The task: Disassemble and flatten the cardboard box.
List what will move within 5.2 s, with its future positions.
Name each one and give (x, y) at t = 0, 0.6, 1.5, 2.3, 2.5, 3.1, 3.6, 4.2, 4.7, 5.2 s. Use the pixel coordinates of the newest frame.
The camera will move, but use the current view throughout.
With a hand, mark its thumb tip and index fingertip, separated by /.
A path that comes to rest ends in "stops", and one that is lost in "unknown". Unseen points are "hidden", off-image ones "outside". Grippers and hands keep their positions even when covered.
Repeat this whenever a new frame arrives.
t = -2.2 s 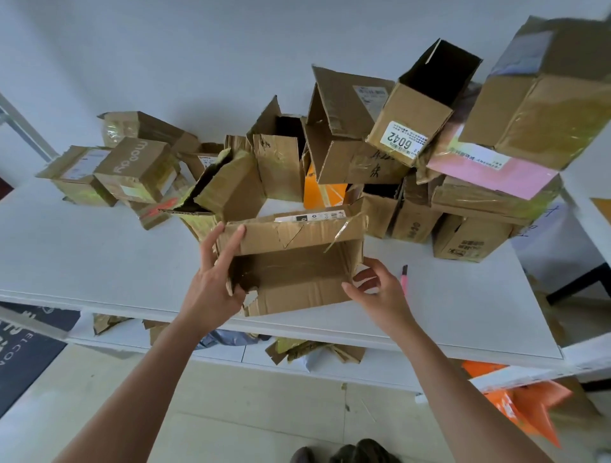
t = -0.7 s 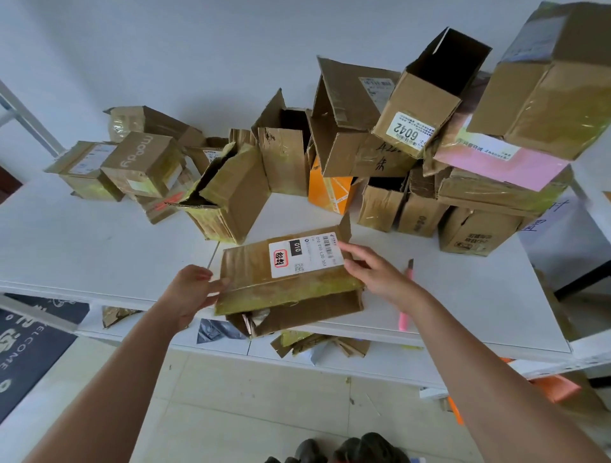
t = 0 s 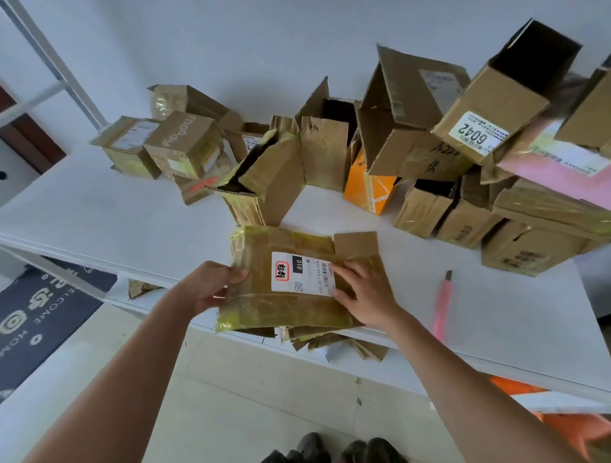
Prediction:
long cardboard box with yellow tape and red-stamped label: (298, 281) (309, 295) (332, 235) (332, 252) (331, 250) (301, 274) (301, 278) (298, 303) (318, 317) (321, 344)
left hand: (251, 274)/(246, 278) (250, 282)/(249, 271) (215, 206)/(238, 228) (269, 294)/(269, 254) (295, 276)/(266, 250) (216, 321)/(224, 303) (271, 277)/(255, 253) (242, 287)/(230, 303) (256, 319)/(248, 304) (258, 349)/(253, 332)
right hand: (331, 291)/(332, 263) (374, 277)/(415, 249) (427, 245)/(410, 212) (391, 276)/(384, 256) (384, 261)/(385, 257) (349, 298)/(341, 300) (329, 289)/(328, 263) (344, 303)/(335, 291) (310, 307)/(300, 273) (281, 278)/(272, 258)

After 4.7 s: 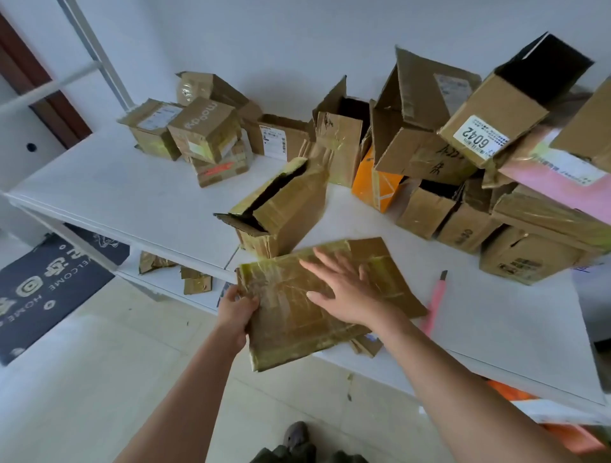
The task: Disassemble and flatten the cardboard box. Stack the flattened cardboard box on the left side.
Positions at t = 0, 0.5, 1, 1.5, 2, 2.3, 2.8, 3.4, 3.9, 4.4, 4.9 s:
long cardboard box with yellow tape and red-stamped label: (315, 301) (315, 327) (224, 328) (130, 318) (102, 246) (72, 194) (92, 179) (111, 171) (103, 158) stops
small cardboard box with white shipping label: (155, 127) (155, 127) (155, 127) (155, 127) (155, 127) (155, 127) (155, 127) (155, 127) (155, 127) (154, 125) (148, 155)
left hand: (256, 297)/(250, 283) (256, 325)/(253, 310) (148, 354)/(148, 339) (48, 349)/(56, 331) outside/(28, 274) (10, 238)/(17, 230) (31, 185)/(20, 173) (65, 176)/(68, 160) (88, 155)/(96, 135) (137, 127)/(137, 128) (125, 168)/(126, 167)
right hand: (308, 290)/(302, 257) (283, 262)/(277, 243) (265, 306)/(306, 270) (156, 315)/(200, 296) (131, 224)/(140, 193) (67, 188)/(79, 159) (88, 170)/(106, 159) (84, 169)/(112, 156) (120, 159)/(132, 138) (145, 130)/(172, 123) (150, 145)/(178, 148)

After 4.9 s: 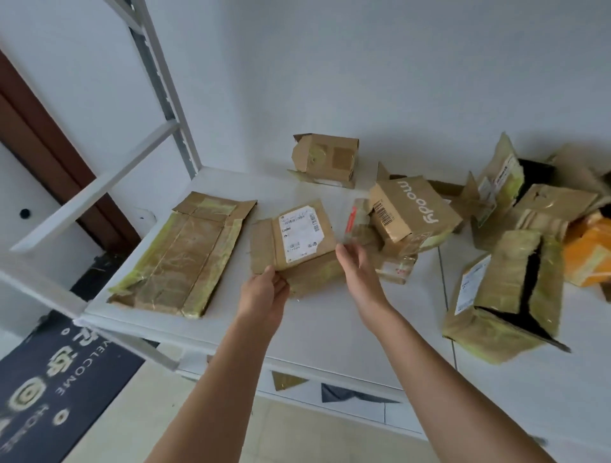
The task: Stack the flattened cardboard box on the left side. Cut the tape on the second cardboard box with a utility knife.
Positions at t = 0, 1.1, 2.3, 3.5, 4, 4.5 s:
small cardboard box with white shipping label: (298, 246) outside outside outside outside outside
left hand: (274, 269)/(281, 268) (599, 443)/(602, 450) outside outside outside outside
right hand: (334, 244)/(346, 237) outside outside outside outside outside

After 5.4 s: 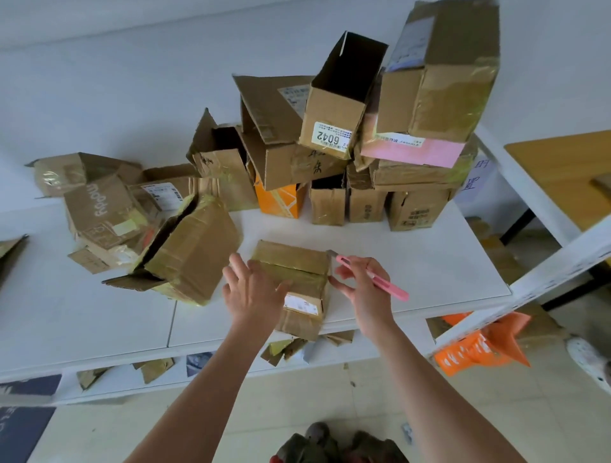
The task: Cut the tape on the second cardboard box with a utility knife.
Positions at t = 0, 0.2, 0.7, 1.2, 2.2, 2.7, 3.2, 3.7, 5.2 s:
small cardboard box with white shipping label: (292, 284) (295, 287) (296, 286) (296, 285) (298, 285) (295, 279) (299, 290) (305, 291) (305, 292)
pink utility knife: (370, 276) (380, 281) (376, 288) (370, 285) (367, 267) (358, 283) (355, 301) (379, 291) (384, 312)
left hand: (288, 276)/(251, 262) (305, 283)/(285, 245) (310, 280)/(282, 247) (309, 286)/(283, 246) (312, 279)/(287, 248) (278, 274)/(276, 282) (272, 267)/(284, 264) (321, 308)/(310, 249) (321, 309)/(307, 250)
right hand: (348, 258)/(344, 262) (359, 264)/(351, 268) (357, 268)/(352, 274) (352, 266)/(350, 273) (350, 247)/(352, 251) (348, 259)/(349, 266) (345, 274)/(346, 279) (359, 271)/(360, 279) (357, 291)/(364, 300)

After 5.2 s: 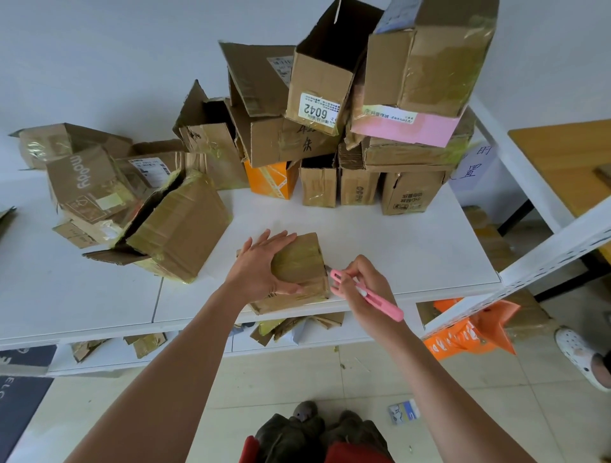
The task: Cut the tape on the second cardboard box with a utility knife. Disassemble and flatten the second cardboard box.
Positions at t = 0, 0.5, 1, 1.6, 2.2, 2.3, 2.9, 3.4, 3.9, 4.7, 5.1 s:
small cardboard box with white shipping label: (289, 272) (287, 258) (276, 254) (270, 256) (274, 264) (273, 262) (264, 263) (258, 262) (261, 270) (253, 263) (249, 274)
pink utility knife: (366, 294) (368, 263) (366, 253) stops
left hand: (304, 289)/(293, 230) (295, 250)/(269, 216) (267, 242)/(270, 244) (258, 247)/(259, 232) (253, 246)/(256, 233) (252, 245)/(256, 233) (244, 258)/(241, 227) (231, 231)/(224, 251) (243, 254)/(230, 236) (230, 268)/(187, 213) (194, 320)/(225, 301)
right hand: (339, 271)/(346, 281) (368, 258)/(371, 242) (292, 228)/(309, 218) (279, 249)/(302, 240) (300, 279)/(304, 243) (297, 275)/(303, 239) (287, 281)/(292, 232) (288, 285)/(294, 236) (282, 277)/(291, 245) (299, 242)/(297, 233) (320, 286)/(293, 282)

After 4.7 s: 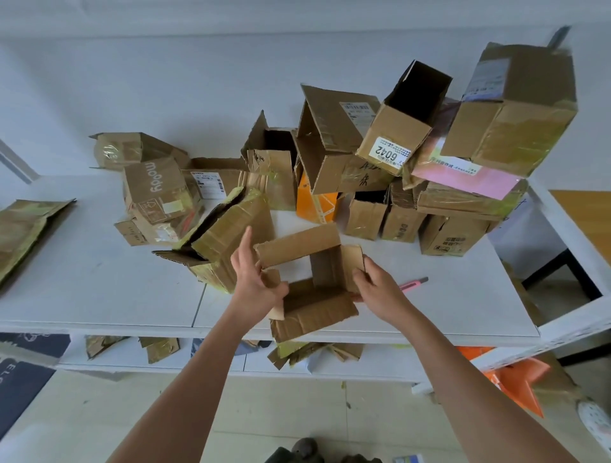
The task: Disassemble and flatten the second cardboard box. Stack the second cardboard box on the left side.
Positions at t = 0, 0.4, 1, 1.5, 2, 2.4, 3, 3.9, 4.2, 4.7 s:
small cardboard box with white shipping label: (310, 282) (299, 292) (295, 300) (298, 302) (304, 297) (299, 299) (290, 300) (283, 299) stops
open cardboard box with yellow-taped ragged flaps: (225, 236) (225, 236) (225, 236) (225, 236) (225, 236) (225, 236) (225, 236) (211, 221) (215, 224) (208, 220)
left hand: (284, 284)/(255, 227) (238, 329)/(269, 315) (253, 307)/(241, 306) (250, 296)/(252, 301) (269, 280)/(238, 246) (265, 295)/(258, 301) (271, 304)/(273, 278) (207, 260)/(174, 235) (217, 252)/(178, 235) (188, 262)/(173, 245)
right hand: (351, 268)/(347, 260) (362, 314)/(336, 306) (303, 316)/(306, 287) (305, 296)/(317, 254) (330, 272)/(341, 277) (325, 280)/(335, 275) (288, 309)/(293, 283) (232, 218)/(236, 190) (251, 218)/(261, 194) (241, 220)/(248, 192)

